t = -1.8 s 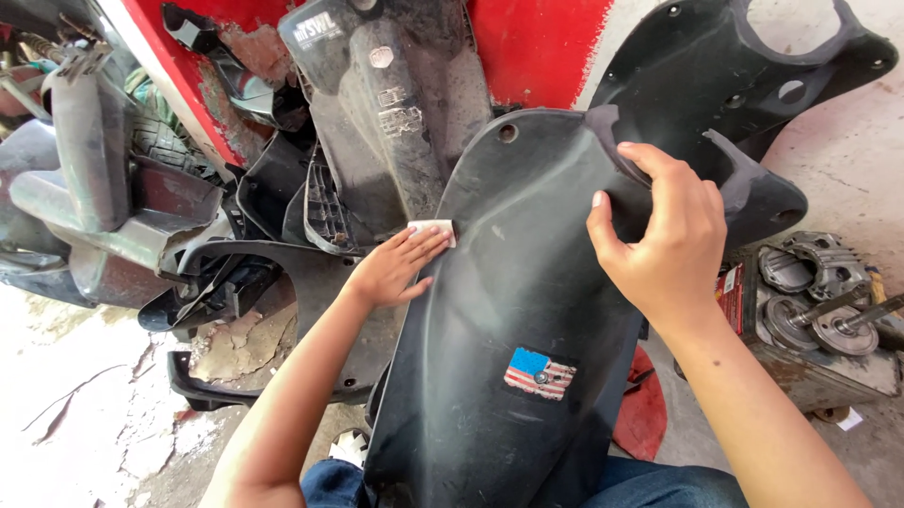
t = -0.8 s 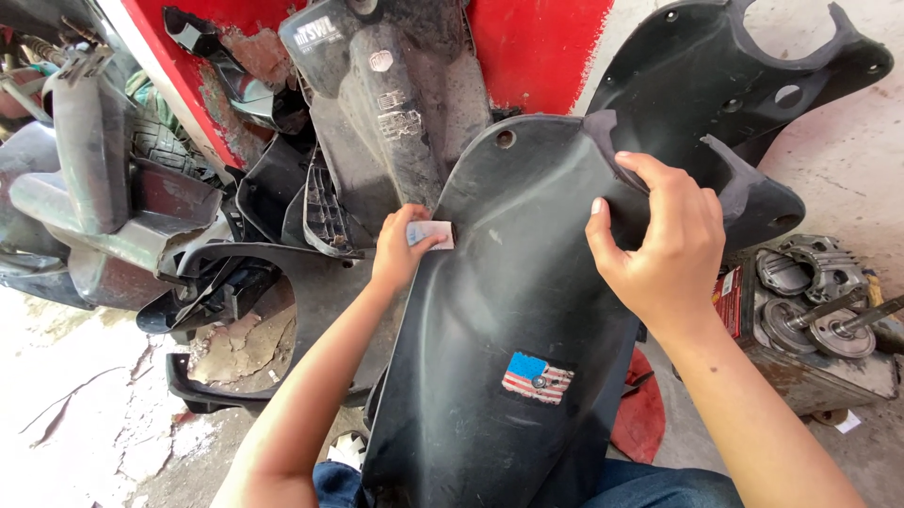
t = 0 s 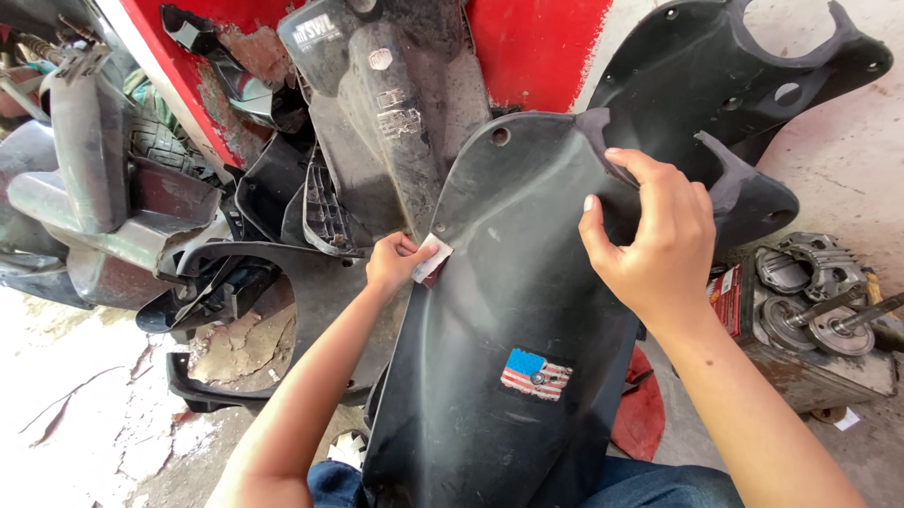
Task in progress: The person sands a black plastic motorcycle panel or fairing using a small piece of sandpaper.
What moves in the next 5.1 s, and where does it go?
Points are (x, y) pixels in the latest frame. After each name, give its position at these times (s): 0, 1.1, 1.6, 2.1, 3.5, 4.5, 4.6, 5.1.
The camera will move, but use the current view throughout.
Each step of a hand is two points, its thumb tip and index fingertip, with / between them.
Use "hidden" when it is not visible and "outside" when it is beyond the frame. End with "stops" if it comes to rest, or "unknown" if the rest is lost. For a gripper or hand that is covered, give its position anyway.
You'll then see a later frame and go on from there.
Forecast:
small piece of sandpaper: (431, 258) (435, 240) (436, 232) (431, 246) (451, 249) (447, 255) (468, 222) (456, 235)
black plastic fairing with flag sticker: (525, 305) (547, 285) (548, 281) (551, 275) (565, 275) (505, 280) stops
left hand: (434, 251)/(414, 258) (440, 240)/(437, 249) (436, 238)/(441, 244) (433, 246)/(439, 233) (434, 245)/(445, 247) (487, 114)/(484, 133) stops
right hand: (596, 199)/(619, 165) (422, 272)/(429, 246) (430, 257)/(431, 229) (424, 281)/(435, 240) (453, 282)/(448, 260) (451, 271)/(454, 256) (465, 253)/(466, 235) (460, 269)/(452, 247)

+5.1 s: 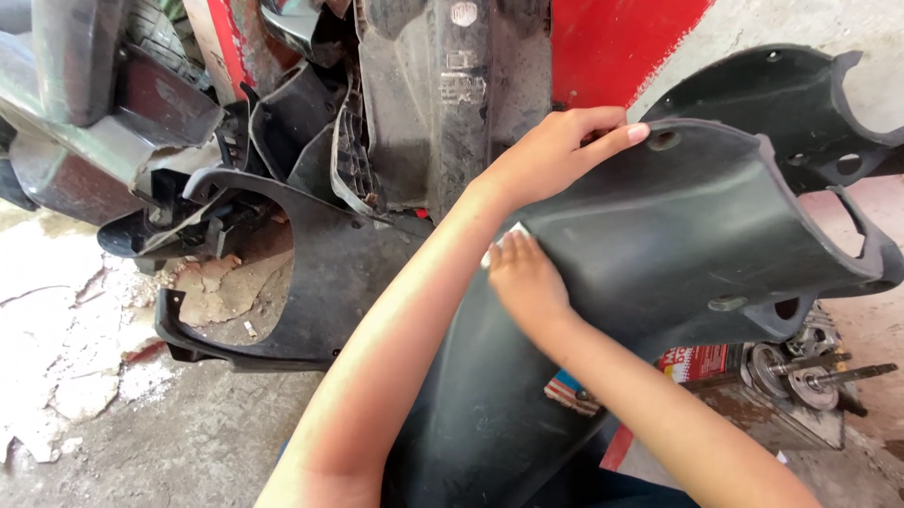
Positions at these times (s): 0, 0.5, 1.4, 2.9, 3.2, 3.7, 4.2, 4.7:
small piece of sandpaper: (506, 238) (488, 262) (505, 246) (542, 253) (538, 247) (500, 274) (509, 257) (482, 278)
right hand: (501, 275)/(496, 249) (487, 293)/(483, 279) (505, 282)/(491, 262) (542, 293)/(533, 259) (531, 292)/(519, 256) (488, 305)/(499, 283) (476, 304)/(488, 276) (466, 317)/(466, 289)

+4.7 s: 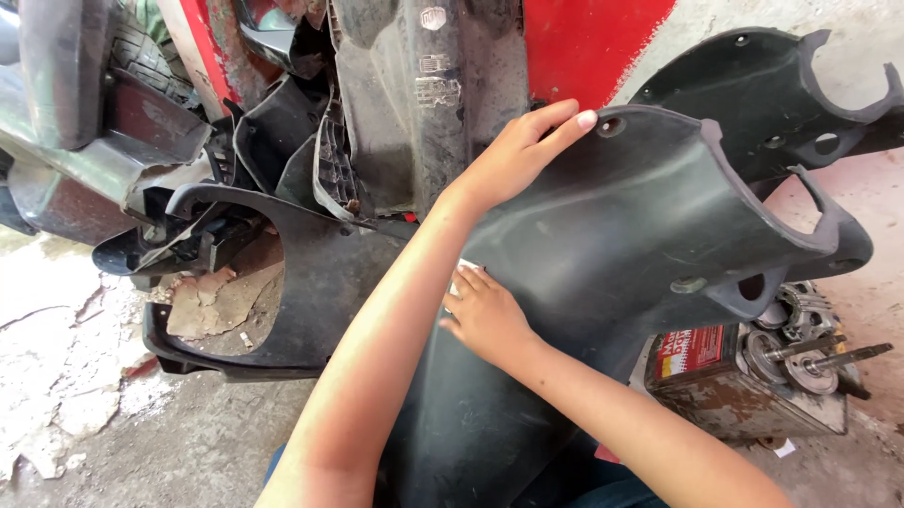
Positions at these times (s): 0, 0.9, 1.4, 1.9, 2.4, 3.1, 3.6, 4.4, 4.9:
small piece of sandpaper: (463, 272) (496, 236) (481, 248) (466, 272) (471, 278) (464, 315) (470, 310) (480, 286) (469, 326)
black plastic fairing with flag sticker: (561, 294) (564, 294) (564, 294) (563, 294) (562, 295) (552, 295) (552, 297) (553, 298) (543, 292)
left hand: (592, 118)/(576, 139) (596, 117)/(585, 137) (600, 116)/(587, 135) (600, 118)/(588, 139) (595, 116)/(577, 138) (583, 116)/(566, 136) (585, 115)/(562, 136) (584, 115)/(567, 137) (571, 113)/(556, 132)
right hand: (449, 312)/(448, 284) (470, 276)/(476, 262) (442, 282)/(455, 265) (438, 310)/(443, 292) (462, 301)/(472, 284) (458, 344)/(472, 304) (462, 341)/(461, 309) (474, 312)/(468, 284) (469, 351)/(464, 330)

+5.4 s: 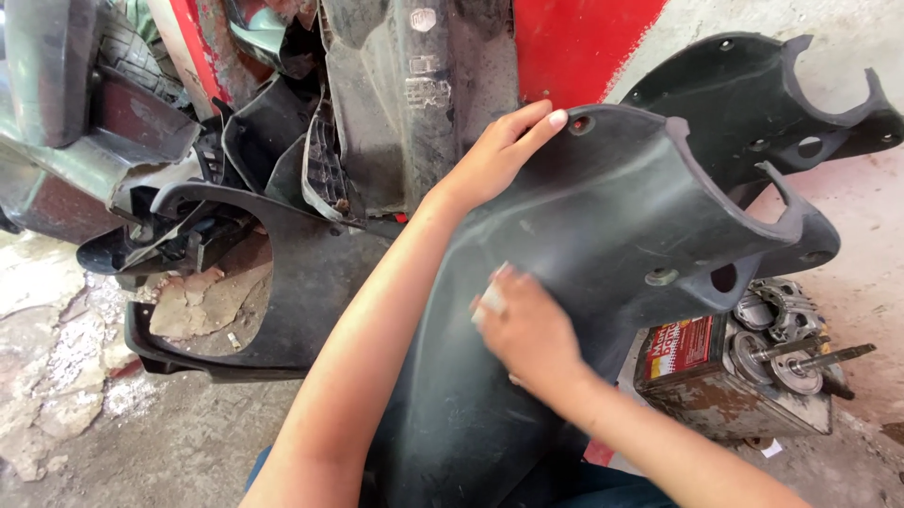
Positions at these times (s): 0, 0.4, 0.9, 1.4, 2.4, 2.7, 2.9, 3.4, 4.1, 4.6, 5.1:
small piece of sandpaper: (492, 296) (502, 297) (556, 253) (589, 244) (563, 237) (636, 209) (546, 253) (529, 258) (572, 216) (524, 243) (492, 270)
left hand: (562, 114)/(543, 136) (558, 117)/(541, 138) (559, 119)/(544, 140) (561, 117)/(544, 140) (550, 115)/(546, 115) (559, 118)/(549, 124) (546, 117)/(529, 139) (557, 117)/(552, 127) (565, 118)/(555, 133) (555, 120)/(546, 136) (560, 120)/(545, 142)
right hand: (484, 324)/(482, 302) (499, 320)/(495, 304) (531, 288)/(529, 263) (558, 274)/(555, 253) (555, 265)/(561, 250) (598, 236)/(608, 214) (539, 284)/(540, 269) (523, 287)/(525, 269) (542, 256)/(545, 233) (512, 275)/(518, 254) (479, 297)/(486, 268)

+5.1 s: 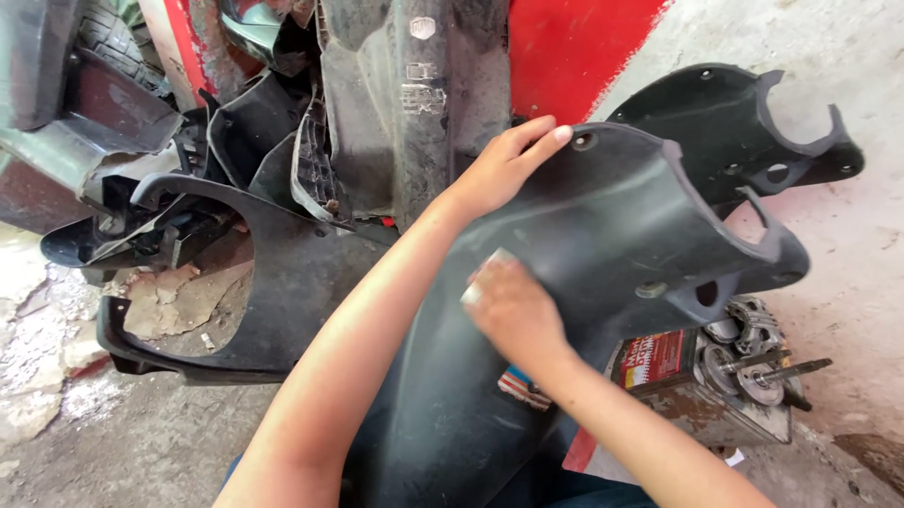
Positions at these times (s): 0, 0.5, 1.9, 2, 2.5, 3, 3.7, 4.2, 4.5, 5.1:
small piece of sandpaper: (487, 274) (504, 239) (453, 276) (463, 262) (452, 274) (430, 312) (429, 310) (429, 308) (459, 264) (445, 283)
black plastic fairing with flag sticker: (537, 305) (546, 305) (553, 309) stops
left hand: (565, 131)/(547, 152) (577, 134)/(563, 150) (590, 142)/(579, 150) (593, 142)/(580, 152) (592, 142)/(577, 155) (589, 141)/(575, 155) (600, 146)/(578, 165) (597, 145)/(585, 162) (598, 150)/(583, 161) (592, 152)/(576, 167)
right hand: (474, 300)/(481, 272) (478, 282)/(487, 253) (440, 295)/(449, 280) (446, 279)/(456, 261) (437, 297)/(450, 277) (432, 315)/(439, 304) (434, 304)/(439, 294) (425, 336)/(426, 314) (445, 292)/(451, 275) (438, 316)/(439, 300)

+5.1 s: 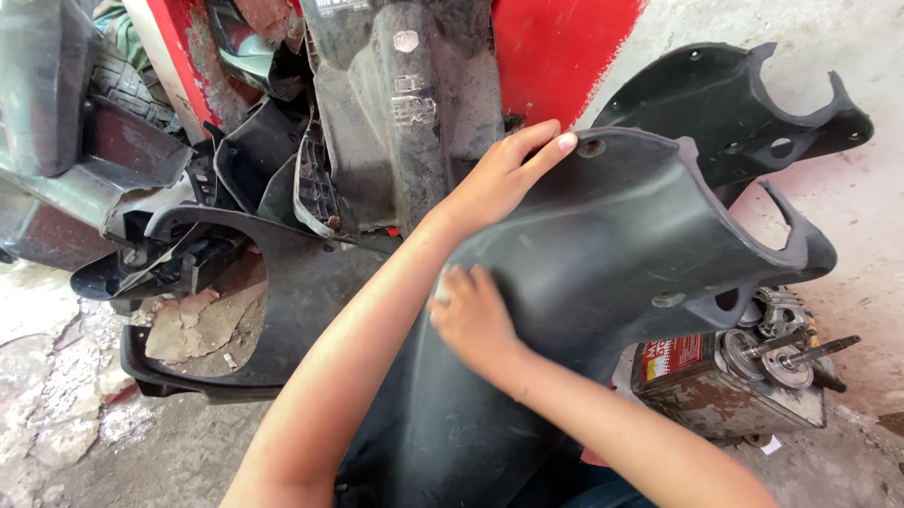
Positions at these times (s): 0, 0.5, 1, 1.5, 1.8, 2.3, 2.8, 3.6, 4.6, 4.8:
small piece of sandpaper: (444, 284) (458, 269) (482, 246) (494, 232) (511, 212) (624, 144) (619, 152) (670, 194) (676, 180) (660, 177)
left hand: (570, 140)/(558, 156) (430, 141)/(465, 147) (429, 247)/(438, 259) (428, 247)/(436, 259) (428, 248)/(437, 263) (428, 246)/(435, 259) (429, 248)/(435, 262) (440, 247)/(448, 261) stops
right hand: (439, 316)/(439, 301) (450, 299)/(453, 279) (479, 271)/(480, 250) (482, 275)/(486, 251) (499, 263)/(497, 240) (593, 192)/(610, 144) (587, 164)/(621, 158) (673, 193)/(723, 179) (681, 182)/(690, 181) (666, 185)/(665, 173)

